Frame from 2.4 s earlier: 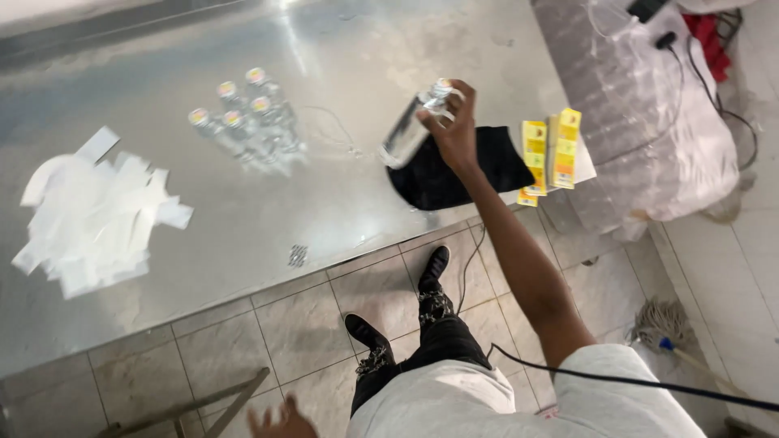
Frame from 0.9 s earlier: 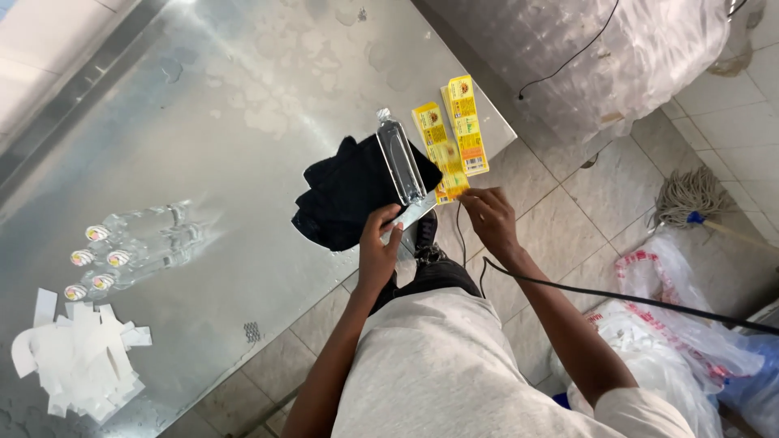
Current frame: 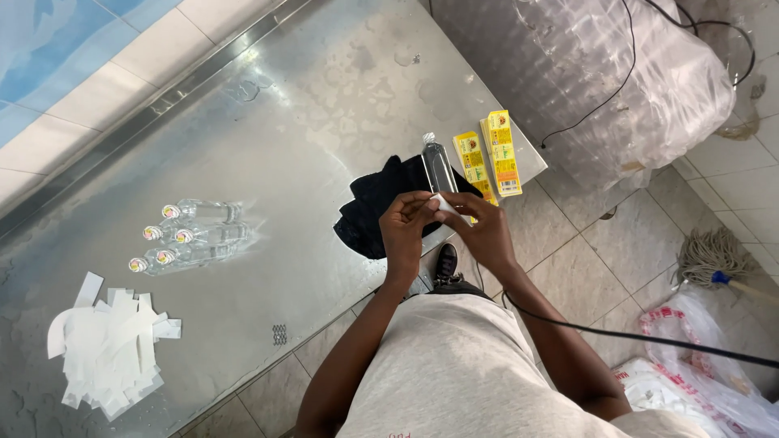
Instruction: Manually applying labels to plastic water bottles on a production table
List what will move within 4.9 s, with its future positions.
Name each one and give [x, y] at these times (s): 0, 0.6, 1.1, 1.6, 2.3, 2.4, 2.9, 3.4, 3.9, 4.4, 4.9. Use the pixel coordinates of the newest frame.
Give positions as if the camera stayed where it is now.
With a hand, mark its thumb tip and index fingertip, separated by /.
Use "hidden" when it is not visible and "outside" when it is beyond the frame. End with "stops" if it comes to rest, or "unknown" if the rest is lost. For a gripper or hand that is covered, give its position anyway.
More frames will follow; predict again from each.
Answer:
yellow bottle label: [448, 207] [444, 199] [464, 174] [412, 214] [364, 239] [350, 240] [394, 243] [463, 203] [446, 201] stops
white label backing strip: hidden [409, 181] [440, 198] [381, 236] [120, 368] [145, 348] hidden hidden hidden hidden hidden
left hand: [433, 199]/[430, 191] [395, 176]/[387, 164] [412, 194]/[418, 188] [364, 226]/[377, 217] [126, 359]/[108, 384] [163, 347]/[162, 359] [379, 238]/[382, 236] [440, 207]/[433, 210] [430, 204]/[421, 208] [431, 207]/[422, 212] [437, 204]/[428, 208]
right hand: [435, 215]/[441, 196] [483, 208]/[484, 203] [491, 175]/[487, 173] [388, 230]/[382, 224] [398, 230]/[389, 224] [396, 227]/[386, 229] [432, 249]/[426, 245] [469, 200]/[468, 203] [452, 193]/[459, 192] [452, 197]/[460, 196] [445, 202]/[473, 184]

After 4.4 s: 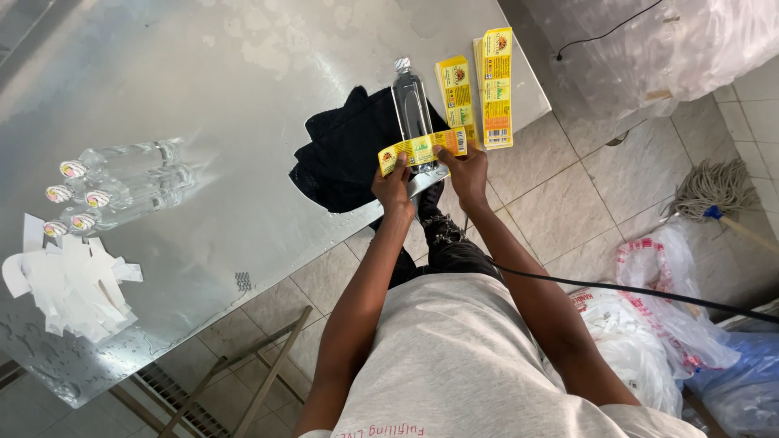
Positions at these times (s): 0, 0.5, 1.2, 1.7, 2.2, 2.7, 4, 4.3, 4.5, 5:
clear plastic water bottle: [413, 112] [415, 116] [352, 180] [334, 234] [268, 333] outside hidden hidden hidden hidden
clear plastic water bottle: [102, 219] [102, 219] [102, 219] [102, 219] [102, 219] [102, 219] [102, 219] [102, 219] [102, 219] [95, 240]
yellow bottle label: [422, 150] [426, 146] [411, 166] [383, 238] [247, 341] hidden hidden hidden hidden hidden
left hand: [407, 152]/[397, 155] [413, 151]/[405, 151] [358, 149]/[318, 152] [353, 209]/[310, 194] [297, 346]/[245, 351] [269, 433]/[245, 423] [232, 433]/[249, 394] [258, 353]/[226, 323] [204, 242]/[154, 254] [120, 223]/[64, 238]
right hand: [431, 147]/[442, 142] [419, 157]/[458, 130] [391, 216]/[398, 171] [389, 248]/[377, 196] [254, 354]/[264, 297] outside outside [245, 380]/[221, 363] [320, 345]/[299, 326] [475, 256]/[469, 240]

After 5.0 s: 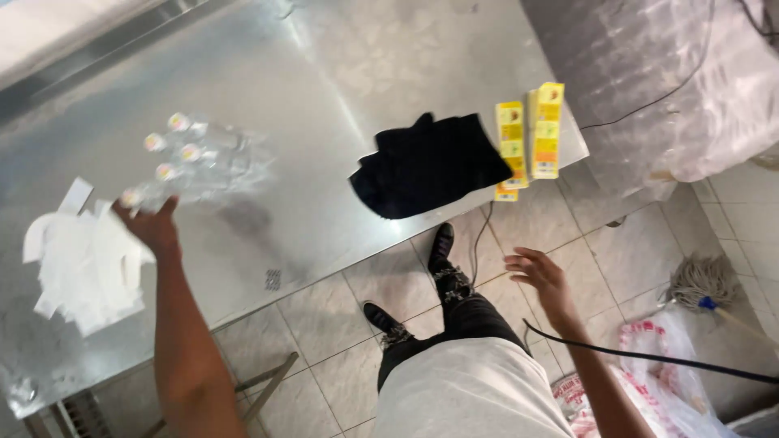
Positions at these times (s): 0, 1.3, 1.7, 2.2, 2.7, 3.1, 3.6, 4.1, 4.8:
clear plastic water bottle: [156, 195] [449, 144] [457, 140] [440, 128] stops
yellow bottle label: hidden [568, 184] [528, 182] [464, 174] [443, 167] [456, 164] [396, 186] [406, 177] [414, 201]
white label backing strip: hidden hidden hidden hidden hidden [386, 157] [383, 159] [392, 158] [410, 179]
left hand: [174, 192]/[119, 192] [460, 115]/[428, 114] [463, 121]/[432, 117] [448, 153]/[447, 147] [427, 158]/[425, 153] [355, 158]/[348, 152] [365, 154]/[355, 139] [382, 163]/[383, 145] [396, 176]/[404, 157]
right hand: [523, 261]/[513, 250] [592, 186]/[592, 175] [536, 154]/[546, 134] [463, 155]/[468, 138] [443, 157]/[442, 147] [483, 163]/[481, 166] [430, 147]/[435, 126] [407, 146]/[403, 135] [414, 150]/[408, 158]

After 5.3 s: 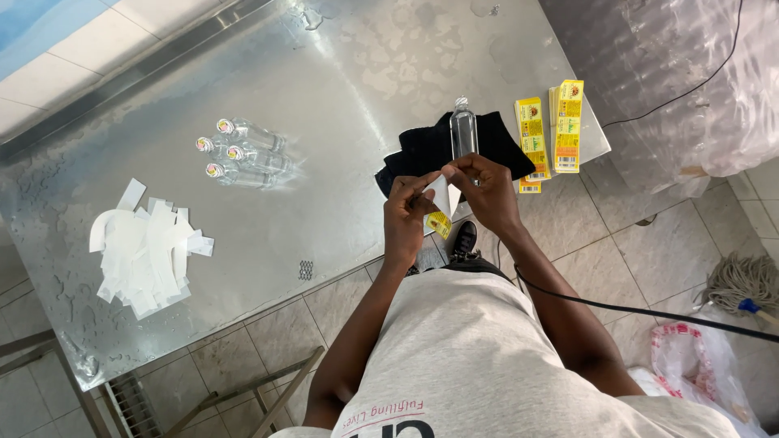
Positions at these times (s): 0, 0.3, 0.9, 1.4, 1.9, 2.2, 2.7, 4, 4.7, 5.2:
yellow bottle label: [442, 217] [447, 223] [444, 202] [442, 205] [457, 198] [445, 180] [417, 183] [417, 165] [390, 178] [419, 155]
white label backing strip: [442, 192] [438, 200] [438, 188] [439, 192] [435, 183] [396, 164] [428, 179] [377, 181] [382, 186] [188, 243]
left hand: [428, 188]/[435, 171] [428, 190]/[436, 175] [422, 179]/[431, 164] [430, 180]/[439, 171] [421, 176]/[422, 161] [373, 159]/[358, 147] [424, 168]/[402, 134] [334, 188]/[339, 185] [377, 191]/[376, 179] [198, 254]/[181, 265]
right hand: [446, 167]/[444, 172] [447, 168]/[444, 178] [448, 168]/[444, 161] [447, 168]/[441, 169] [470, 147]/[466, 148] [513, 181]/[511, 185] [432, 165]/[429, 161] [454, 153]/[448, 151] [426, 160]/[421, 158] [447, 152]/[443, 144]

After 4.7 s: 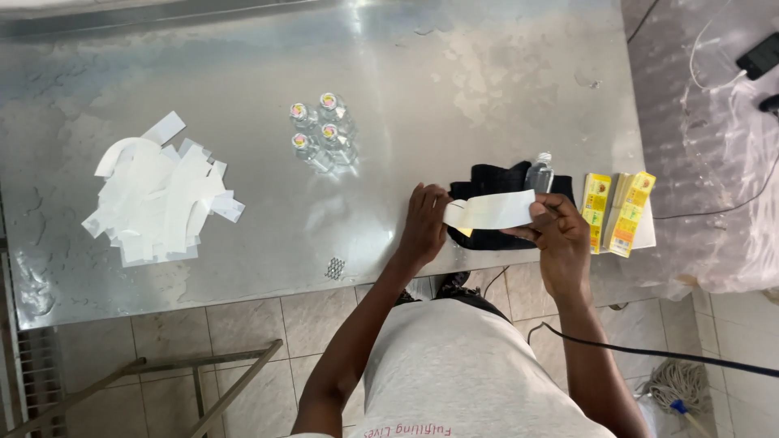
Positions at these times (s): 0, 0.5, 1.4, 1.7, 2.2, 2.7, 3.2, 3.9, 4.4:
clear plastic water bottle: [537, 183] [537, 183] [537, 183] [537, 183] [537, 183] [537, 183] [537, 183] [558, 188] [582, 202]
yellow bottle label: [493, 211] [527, 199] [505, 217] [550, 224] [533, 217] [531, 218] [525, 220] [598, 212] [621, 234]
white label backing strip: [454, 209] [204, 196] hidden hidden hidden hidden hidden hidden hidden
left hand: [447, 213]/[450, 201] [212, 211]/[188, 217] [493, 211]/[485, 211] [538, 224]/[528, 220] [527, 219]/[512, 220] [528, 217]/[516, 219] [518, 218]/[507, 221] [561, 182]/[515, 152] [624, 187]/[577, 168]
right hand: [541, 207]/[534, 203] [560, 206]/[561, 197] [562, 264]/[565, 244] [577, 250]/[558, 240] [548, 218]/[547, 223] [543, 217]/[543, 220] [538, 220]/[542, 224] [580, 245]/[606, 199] [605, 237]/[618, 197]

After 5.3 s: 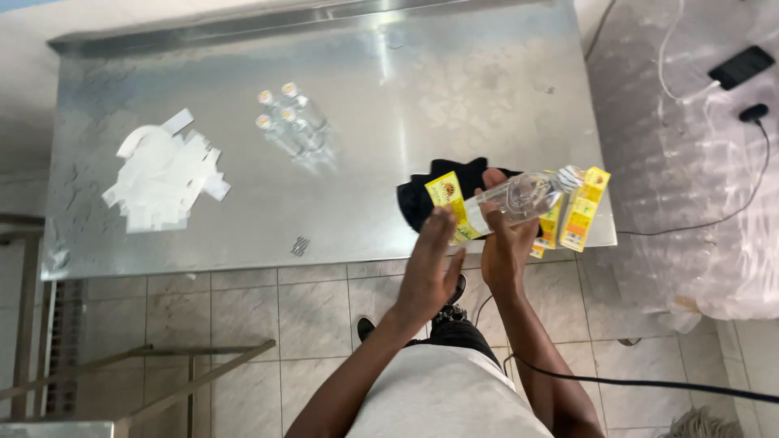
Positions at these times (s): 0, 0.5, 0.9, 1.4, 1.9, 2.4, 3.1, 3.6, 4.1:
clear plastic water bottle: [517, 200] [301, 318] outside outside outside hidden hidden hidden hidden
clear plastic water bottle: [281, 137] [281, 137] [281, 137] [281, 137] [281, 137] [281, 137] [281, 137] [273, 148] [420, 170]
yellow bottle label: [455, 207] [280, 366] outside outside outside hidden hidden hidden hidden
left hand: [460, 249]/[449, 212] [319, 335]/[294, 294] [208, 428]/[181, 436] outside outside [231, 370]/[239, 357] [316, 155]/[266, 142] [275, 145]/[246, 139] [416, 148]/[403, 143]
right hand: [479, 203]/[506, 178] [254, 371]/[237, 326] [206, 425]/[176, 385] [272, 356]/[266, 328] [258, 383]/[259, 349] [270, 386]/[263, 347] [452, 278]/[445, 264] [541, 268]/[535, 261] [548, 251]/[547, 244]

